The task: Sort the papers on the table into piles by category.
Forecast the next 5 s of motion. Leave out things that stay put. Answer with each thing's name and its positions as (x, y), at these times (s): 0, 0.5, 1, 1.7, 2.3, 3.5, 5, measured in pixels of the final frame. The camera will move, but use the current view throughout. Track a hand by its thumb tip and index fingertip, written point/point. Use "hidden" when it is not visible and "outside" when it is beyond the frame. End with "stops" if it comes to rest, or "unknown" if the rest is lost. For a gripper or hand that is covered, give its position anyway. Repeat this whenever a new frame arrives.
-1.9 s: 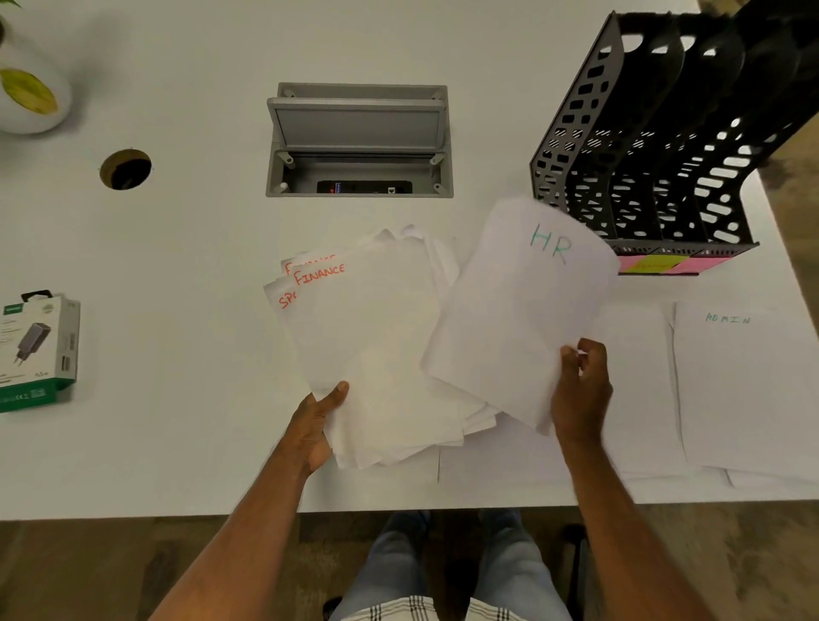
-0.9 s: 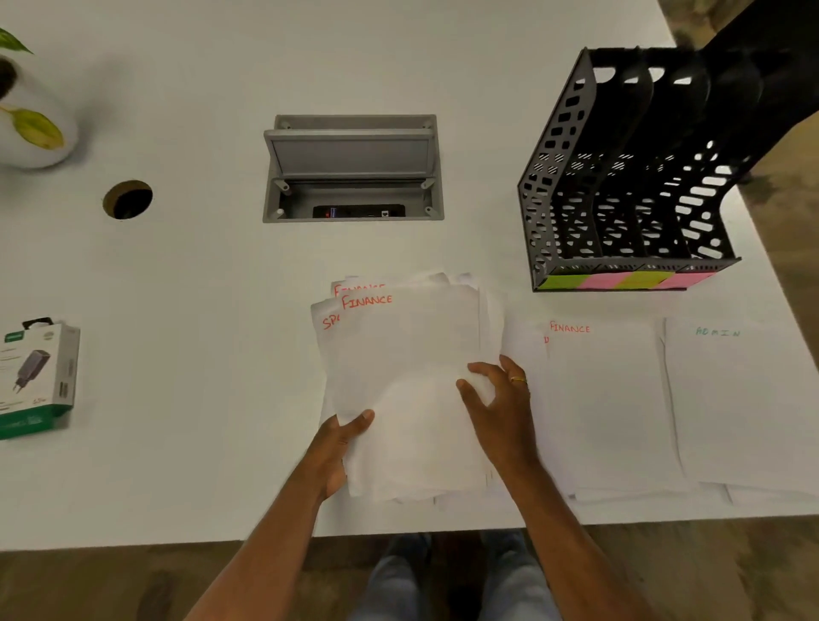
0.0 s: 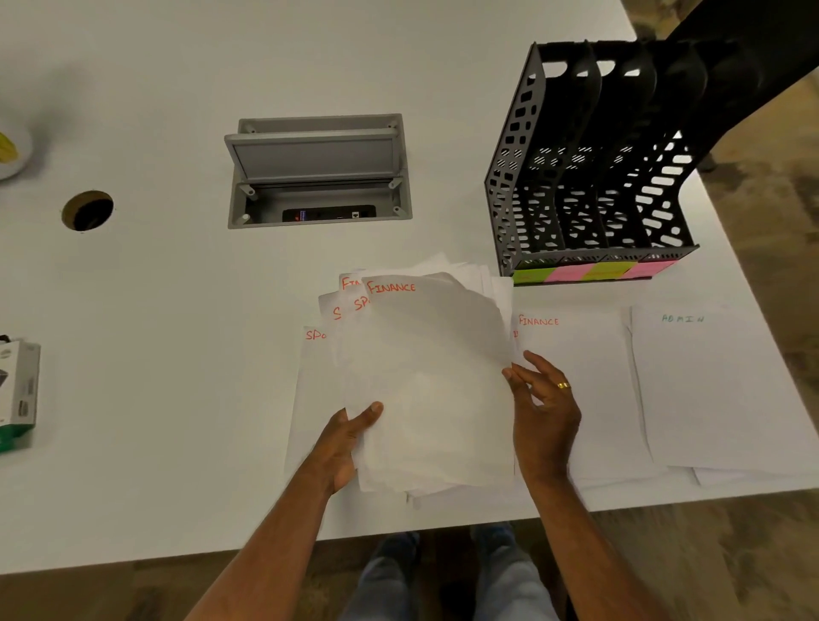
stack of mixed labelled papers: (416, 378) (444, 374) (456, 372) (454, 367) (439, 357) (353, 372) (378, 371)
sheet labelled FINANCE: (438, 382) (470, 380) (483, 384) (477, 379) (479, 377) (586, 404) (586, 404)
sheet labelled SPORTS: hidden hidden hidden (453, 273) (441, 266) (457, 354) hidden
sheet labelled ADMIN: hidden hidden hidden hidden hidden (364, 373) (383, 371)
left hand: (381, 409)/(381, 404) (412, 407)/(412, 399) (422, 402)/(424, 399) (421, 401)/(429, 398) (413, 388)/(412, 381) (347, 402)/(344, 389) (339, 403)/(337, 390)
right hand: (512, 379)/(518, 365) (553, 379)/(553, 357) (566, 377)/(560, 352) (562, 377)/(559, 336) (546, 348)/(552, 344) (511, 342)/(519, 347) (499, 359)/(493, 353)

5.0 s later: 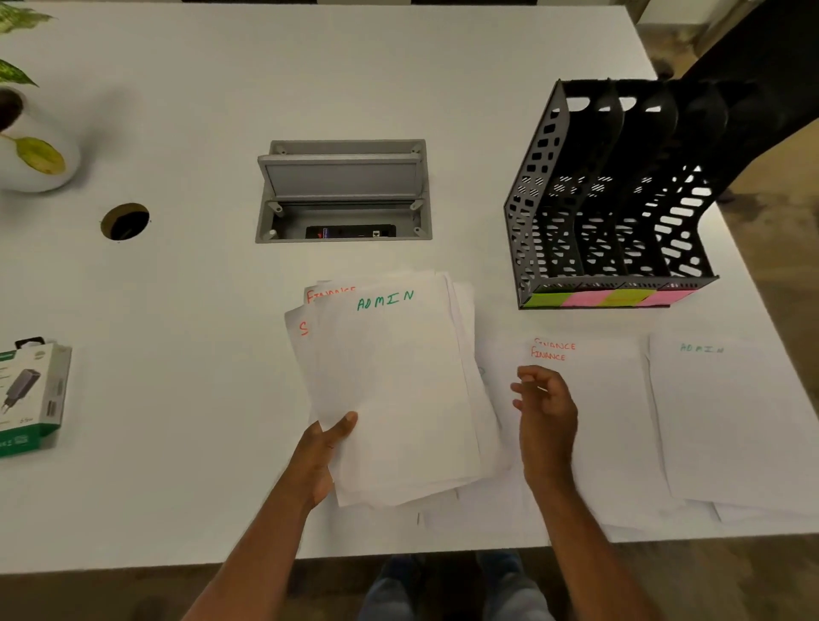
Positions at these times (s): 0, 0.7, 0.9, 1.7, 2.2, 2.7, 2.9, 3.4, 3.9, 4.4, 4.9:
stack of mixed labelled papers: (397, 388) (485, 391) (552, 387) (603, 388) (511, 361) (386, 334) (399, 357) (428, 407) (423, 427) (439, 418) (455, 418)
sheet labelled ADMIN: (399, 388) (562, 374) (686, 378) (742, 422) stops
sheet labelled HR: hidden (474, 400) (552, 391) (614, 392) (651, 365) (526, 412) (507, 440) stops
sheet labelled FINANCE: hidden hidden hidden hidden (525, 359) (384, 333) (399, 359) (426, 412) (423, 429) (584, 379) (608, 423)
left hand: (358, 419)/(356, 406) (467, 409)/(451, 396) (519, 407)/(506, 399) (580, 407)/(557, 399) (513, 399)/(509, 391) (398, 396)/(411, 394) (379, 407)/(385, 399) (392, 436)/(380, 424) (382, 450)/(374, 439) (394, 438)/(384, 424) (411, 438)/(401, 427)
right hand: (519, 383)/(513, 376) (662, 401)/(660, 400) (778, 425)/(778, 426) (693, 404)/(707, 413) (721, 382)/(721, 385) (567, 431)/(569, 426) (540, 455)/(551, 443) (507, 404)/(513, 385) (472, 426)/(483, 424) (631, 409)/(639, 408) (590, 421)/(599, 405)

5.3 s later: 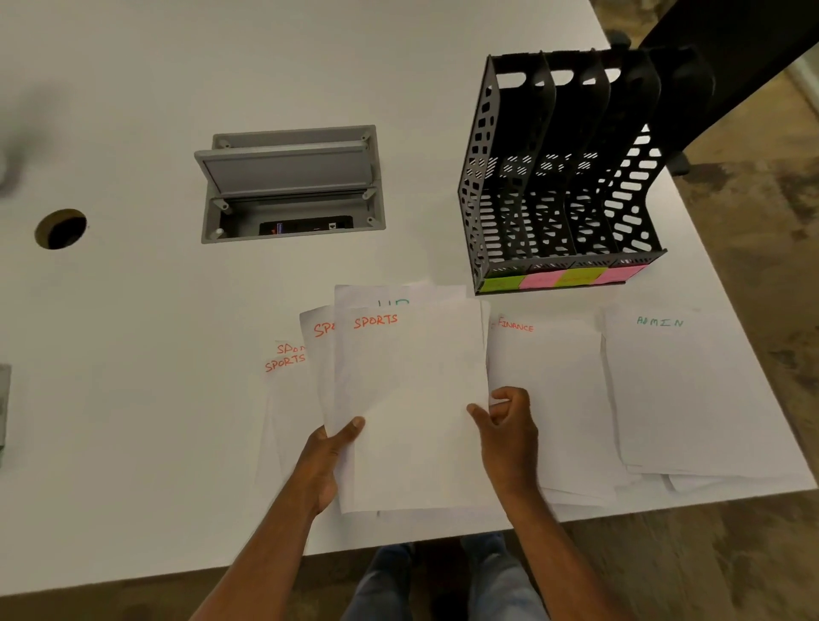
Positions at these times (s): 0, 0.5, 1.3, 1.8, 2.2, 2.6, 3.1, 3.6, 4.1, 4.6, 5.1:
stack of mixed labelled papers: (403, 397) (225, 342) (337, 393) (366, 393) (341, 392) (340, 385) (335, 388) (307, 374) (343, 393) (287, 405) (210, 370)
sheet labelled SPORTS: (416, 405) (425, 366) hidden hidden hidden hidden hidden hidden hidden hidden (291, 417)
sheet labelled HR: hidden (206, 339) (316, 398) (354, 398) (409, 369) (444, 361) (354, 384) (445, 410) (418, 434) stops
sheet labelled SPORTS: hidden hidden hidden hidden hidden (373, 376) (346, 381) (318, 387) (355, 402) (376, 401) (361, 415)
sheet labelled SPORTS: hidden hidden hidden hidden hidden hidden hidden hidden hidden (305, 380) (235, 365)
left hand: (361, 423)/(357, 412) (265, 410)/(274, 410) (295, 427)/(294, 416) (324, 424)/(323, 415) (341, 415)/(340, 404) (313, 412)/(312, 398) (313, 414)/(319, 404) (274, 414)/(282, 405) (300, 428)/(298, 415) (276, 433)/(283, 422) (232, 426)/(256, 414)
right hand: (473, 404)/(493, 398) (458, 382)/(455, 379) (455, 371)/(449, 366) (421, 392)/(428, 384) (479, 376)/(473, 371) (522, 370)/(515, 381) (444, 396)/(441, 391) (506, 418)/(509, 415) (440, 390)/(441, 387) (442, 393)/(461, 381) (408, 426)/(403, 419)

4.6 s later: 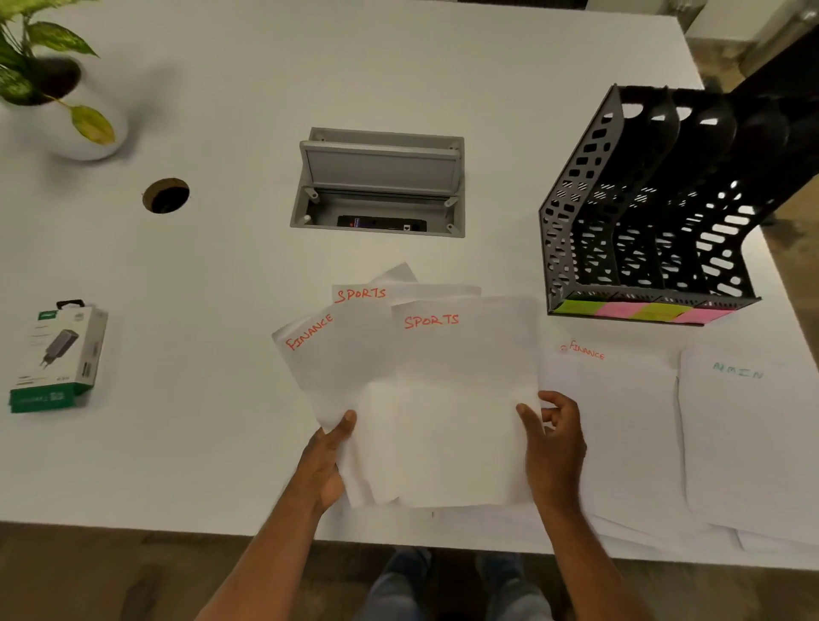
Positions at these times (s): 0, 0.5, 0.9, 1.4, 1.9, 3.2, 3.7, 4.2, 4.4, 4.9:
stack of mixed labelled papers: (365, 391) (301, 345) (357, 377) (388, 402) (291, 344) hidden hidden hidden hidden hidden
sheet labelled SPORTS: (465, 401) (441, 412) (428, 418) (411, 426) (396, 432) hidden hidden hidden hidden hidden
sheet labelled SPORTS: (371, 371) (309, 345) (373, 373) (411, 405) (479, 430) (378, 411) stops
sheet labelled FINANCE: hidden hidden hidden hidden (292, 344) (622, 426) (705, 442) (634, 442) stops
sheet labelled ADMIN: hidden hidden hidden hidden hidden (484, 396) (540, 376) (543, 374) (624, 408) (757, 435)
left hand: (355, 416)/(356, 407) (316, 402)/(333, 395) (329, 418)/(333, 410) (352, 426)/(350, 419) (314, 388)/(325, 388) (463, 394)/(457, 394) (522, 382)/(515, 374) (537, 391)/(535, 386) (597, 401)/(582, 396) (674, 425)/(686, 426)
right hand: (525, 404)/(545, 396) (481, 432)/(476, 423) (466, 426)/(458, 422) (469, 383)/(465, 382) (504, 402)/(500, 393) (685, 417)/(681, 430) (770, 426)/(765, 436) (690, 429)/(706, 416) (727, 412)/(715, 409) outside

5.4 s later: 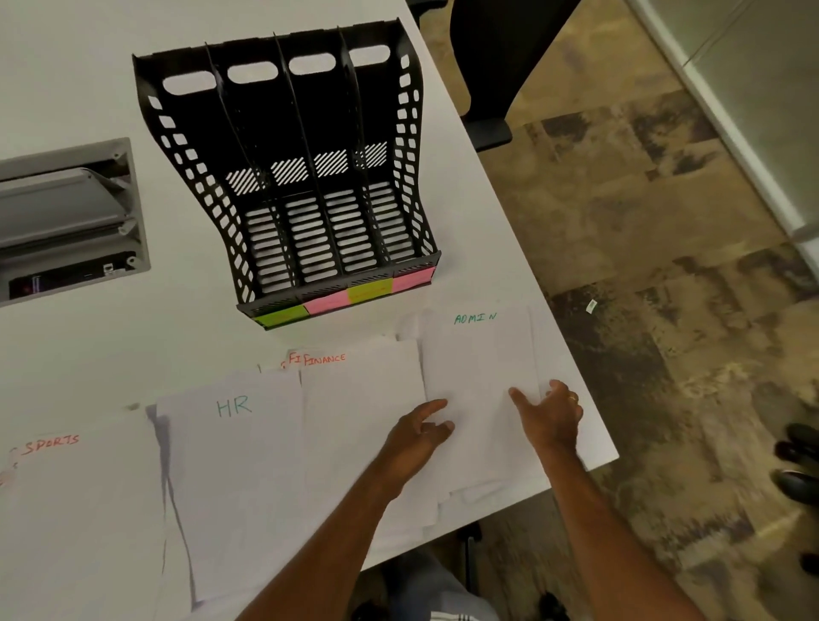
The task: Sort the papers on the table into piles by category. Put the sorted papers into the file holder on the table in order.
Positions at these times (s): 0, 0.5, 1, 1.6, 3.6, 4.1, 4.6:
pile of ADMIN papers: (493, 399) (485, 400) (483, 401) (492, 391) (547, 329) (522, 329) (481, 116)
left hand: (449, 423)/(445, 401) (448, 427)/(441, 402) (442, 448)/(443, 415) (416, 433)/(429, 418) (507, 323)/(517, 310) (482, 336)/(488, 319) (381, 288)/(371, 257)
right hand: (511, 394)/(551, 388) (514, 388)/(543, 389) (503, 386)/(540, 386) (532, 367)/(546, 366) (579, 335)/(582, 320) (549, 353)/(548, 334) (532, 227)/(525, 201)

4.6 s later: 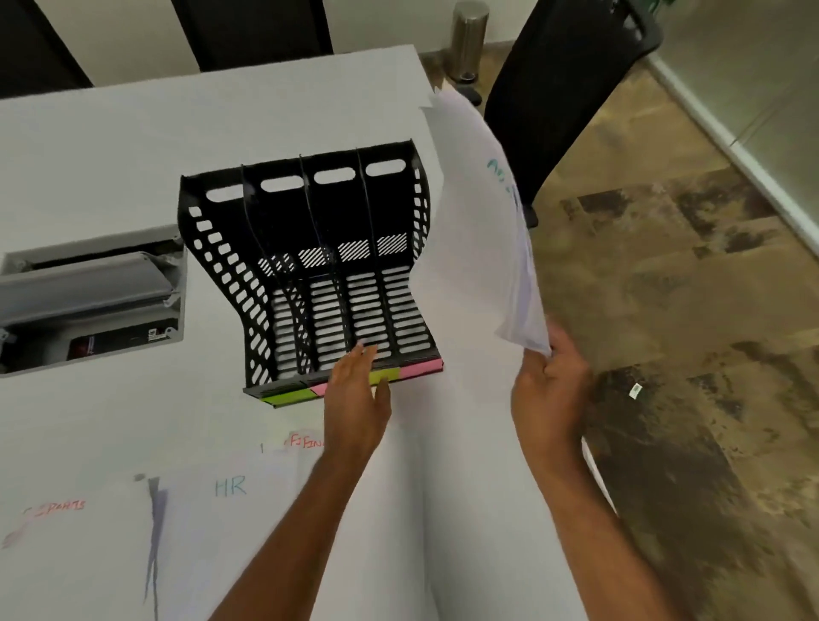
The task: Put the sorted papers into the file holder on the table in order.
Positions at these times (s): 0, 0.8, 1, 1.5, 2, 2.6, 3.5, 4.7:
pile of ADMIN papers: (476, 230) (412, 261) (405, 264) (397, 282) stops
pile of FINANCE papers: (377, 525) (377, 525) (377, 525) (377, 525) (342, 558) (394, 522) (351, 540) (379, 507)
left hand: (380, 381)/(373, 348) (383, 399)/(371, 351) (360, 430)/(342, 386) (317, 544)/(286, 514) (311, 547)/(281, 516) (315, 534)/(289, 513) (294, 538)/(275, 505) (346, 498)/(347, 482)
right hand: (526, 341)/(518, 315) (436, 296)/(449, 291) (424, 331)/(449, 304) (401, 529)/(427, 509) (377, 533)/(406, 519) (460, 506)/(465, 488) (401, 527)/(405, 510) (424, 516)/(423, 493)

